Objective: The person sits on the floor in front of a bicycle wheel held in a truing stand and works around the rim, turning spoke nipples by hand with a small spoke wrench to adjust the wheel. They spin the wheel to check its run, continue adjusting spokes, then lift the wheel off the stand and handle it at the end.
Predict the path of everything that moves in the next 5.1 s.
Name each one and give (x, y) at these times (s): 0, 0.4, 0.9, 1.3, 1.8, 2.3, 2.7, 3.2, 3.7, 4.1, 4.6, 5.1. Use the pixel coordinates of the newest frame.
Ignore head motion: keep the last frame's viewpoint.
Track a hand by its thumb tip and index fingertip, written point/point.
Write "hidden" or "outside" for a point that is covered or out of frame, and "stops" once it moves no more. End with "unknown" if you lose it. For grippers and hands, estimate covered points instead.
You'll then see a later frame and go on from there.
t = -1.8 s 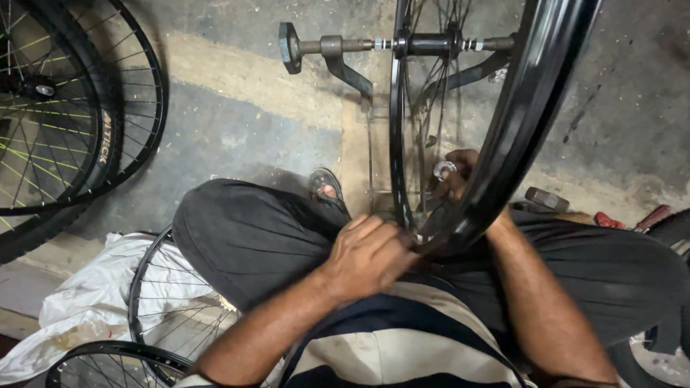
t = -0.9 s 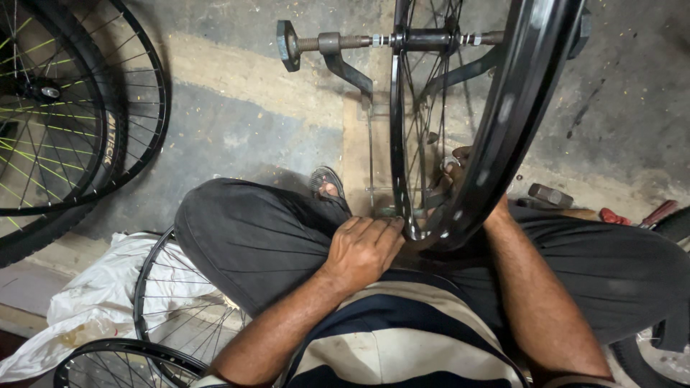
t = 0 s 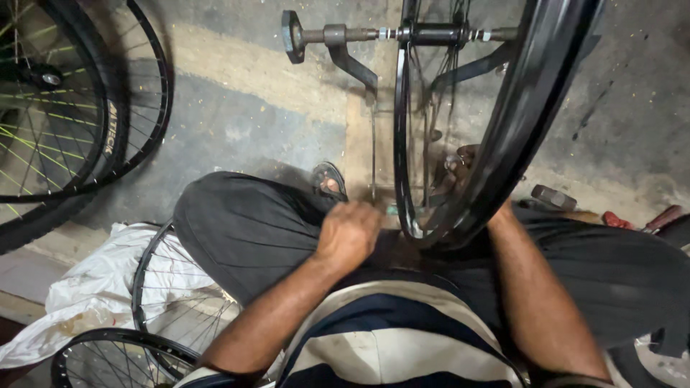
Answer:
black spoked bicycle wheel without tire: (487, 102) (489, 105) (490, 102) (490, 99) (490, 100) (491, 99) (489, 99) (488, 100) (496, 100) (501, 96) (511, 86) (522, 73)
small round metal spoke wrench: (453, 163) (444, 170) hidden hidden hidden hidden (441, 157) hidden hidden hidden (413, 175) hidden
left hand: (385, 225)/(387, 216) (364, 171)/(358, 160) (365, 171)/(360, 159) (369, 183)/(367, 180) (366, 187)/(365, 182) (366, 186)/(365, 181) (402, 238)/(402, 215) (402, 233)/(407, 214) (406, 235)/(409, 216) (406, 234)/(410, 215) (418, 240)/(416, 216) (425, 167)/(433, 145)
right hand: (453, 163)/(456, 150) (442, 161)/(450, 151) (430, 186)/(434, 168) (435, 187)/(438, 161) (436, 185)/(437, 165) (441, 171)/(439, 159) (445, 159)/(448, 142) (402, 178)/(417, 170) (397, 173)/(421, 182) (396, 177)/(416, 170) (419, 180)/(421, 159) (421, 215)/(430, 195)

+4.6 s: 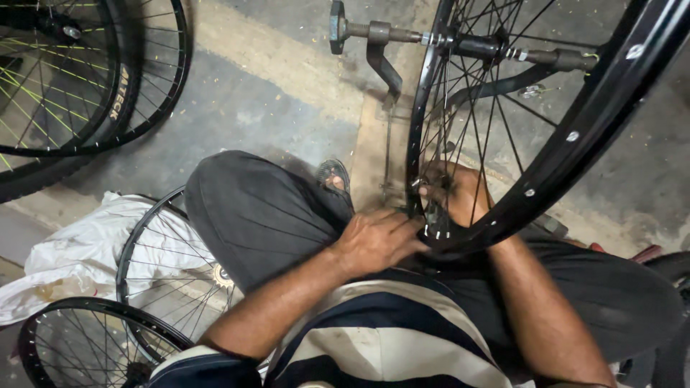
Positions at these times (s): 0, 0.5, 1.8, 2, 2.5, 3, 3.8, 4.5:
black spoked bicycle wheel without tire: (523, 111) (531, 101) (507, 122) (497, 124) (485, 125) (494, 124) (496, 126) (503, 125)
left hand: (418, 247)/(419, 222) (430, 177)/(441, 157) (426, 176)/(423, 143) (421, 179)/(418, 146) stops
right hand: (423, 188)/(428, 169) (421, 223)/(433, 205) (435, 185)/(431, 175) (429, 179)/(429, 168) (410, 193)/(421, 184) (434, 168)/(418, 168) (414, 189)/(416, 172) (408, 189)/(417, 177)

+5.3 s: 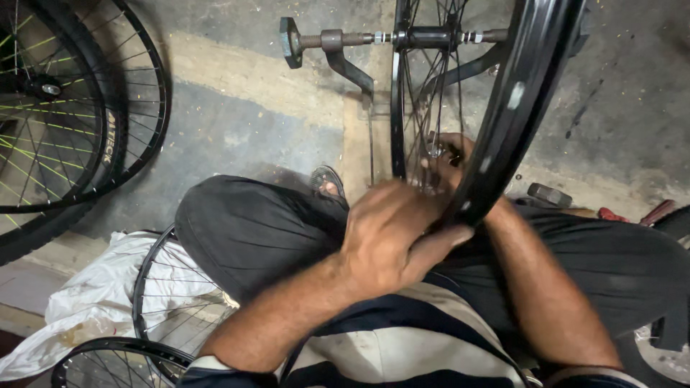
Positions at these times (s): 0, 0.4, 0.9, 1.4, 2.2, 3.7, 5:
small round metal spoke wrench: (437, 152) (449, 156) (450, 156) (448, 156) (439, 163) (421, 149) (443, 162)
left hand: (455, 240)/(440, 214) (403, 241)/(402, 222) (403, 240)/(403, 222) (404, 239)/(404, 222) (403, 238)/(403, 220) (437, 260)/(420, 226) (404, 237)/(402, 219)
right hand: (428, 163)/(439, 141) (436, 164)/(451, 141) (434, 161)/(450, 138) (437, 164)/(450, 143) (430, 176)/(440, 155) (428, 154)/(425, 143) (448, 162)/(448, 151)

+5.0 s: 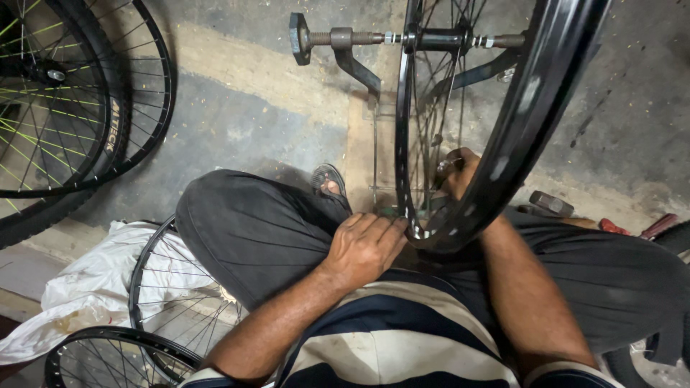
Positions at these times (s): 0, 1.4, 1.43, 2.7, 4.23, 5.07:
black spoked bicycle wheel without tire: (493, 106) (465, 90) (471, 89) (530, 77) (531, 86) (526, 129)
small round metal spoke wrench: (446, 165) hidden hidden (468, 172) (444, 184) hidden
left hand: (404, 239)/(402, 221) (411, 244)/(407, 222) (412, 239)/(408, 216) (442, 159)/(441, 148) (446, 158)/(445, 149) (447, 180)/(437, 162)
right hand: (450, 166)/(452, 155) (400, 193)/(399, 185) (401, 196)/(399, 188) (473, 167)/(467, 161) (447, 185)/(447, 177) (457, 201)/(451, 180)

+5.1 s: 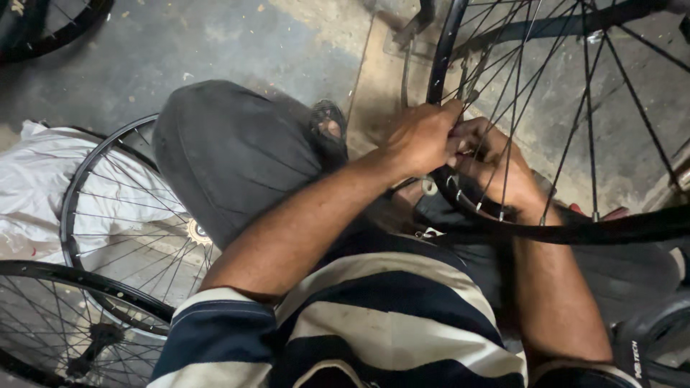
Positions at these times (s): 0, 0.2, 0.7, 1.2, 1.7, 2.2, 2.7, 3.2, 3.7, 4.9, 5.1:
black spoked bicycle wheel without tire: (561, 102) (560, 107) (561, 99) (570, 93) (585, 52) (579, 55) (571, 58) (586, 71) (535, 63) (534, 65) (554, 65)
small round metal spoke wrench: hidden hidden hidden hidden (463, 131) (444, 139) (432, 140) (445, 125) (456, 112) stops
left hand: (458, 141)/(452, 119) (460, 147)/(456, 119) (459, 144)/(455, 117) (463, 142)/(452, 118) (474, 108)/(454, 66) (468, 124)/(460, 102) (456, 125)/(448, 103) (484, 165)/(488, 133) (400, 197)/(403, 175) (408, 198)/(412, 178) (439, 212)/(436, 187)
right hand: (461, 165)/(461, 141) (506, 149)/(512, 136) (447, 210)/(438, 196) (476, 144)/(480, 132) (468, 132)/(471, 120) (446, 138)/(440, 124) (428, 147)/(432, 132) (436, 133)/(445, 104) (443, 122)/(461, 99) (450, 119)/(459, 104) (468, 117)/(467, 102)

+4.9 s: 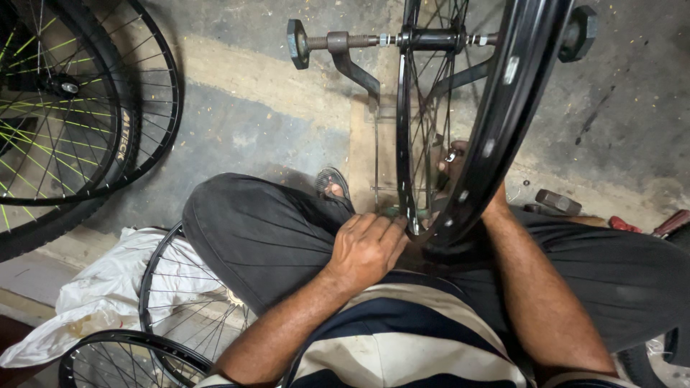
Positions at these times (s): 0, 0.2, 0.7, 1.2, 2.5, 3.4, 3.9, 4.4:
black spoked bicycle wheel without tire: (479, 106) (477, 105) (475, 105) (473, 106) (486, 104) (504, 105) (494, 104) (493, 109)
small round metal spoke wrench: (451, 157) (450, 157) (450, 155) (449, 156) (426, 171) (412, 176) (432, 154) (450, 156)
left hand: (406, 240)/(403, 221) (424, 246)/(412, 223) (404, 236)/(399, 225) (404, 240)/(399, 222) (409, 243)/(405, 228) (414, 252)/(413, 232) (439, 260)/(422, 228) (402, 241)/(402, 221)
right hand: (447, 163)/(453, 148) (462, 158)/(459, 145) (444, 166)/(456, 148) (450, 165)/(456, 149) (422, 186)/(424, 161) (414, 189)/(413, 170) (433, 165)/(429, 151) (447, 155)/(455, 145)

